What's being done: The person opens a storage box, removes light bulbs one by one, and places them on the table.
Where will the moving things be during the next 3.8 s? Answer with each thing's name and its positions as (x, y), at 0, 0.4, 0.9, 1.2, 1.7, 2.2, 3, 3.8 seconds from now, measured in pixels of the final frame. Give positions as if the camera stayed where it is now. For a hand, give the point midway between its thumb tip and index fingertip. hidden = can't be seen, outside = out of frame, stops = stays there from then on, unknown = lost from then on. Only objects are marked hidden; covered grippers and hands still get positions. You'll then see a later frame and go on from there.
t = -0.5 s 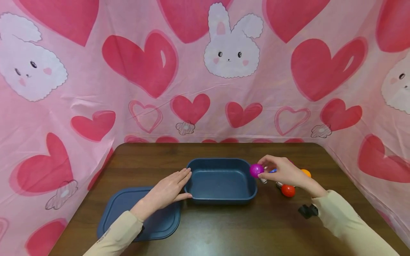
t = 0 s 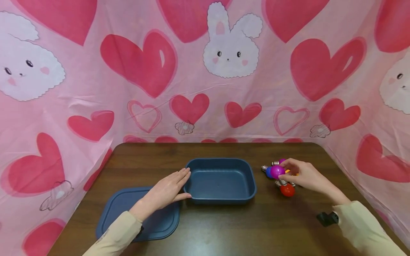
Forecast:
purple light bulb: (279, 174) (292, 178) (301, 185) (304, 189) stops
right hand: (281, 175) (295, 179) (305, 186) (307, 190) (306, 193) (305, 193) (306, 191) (309, 190)

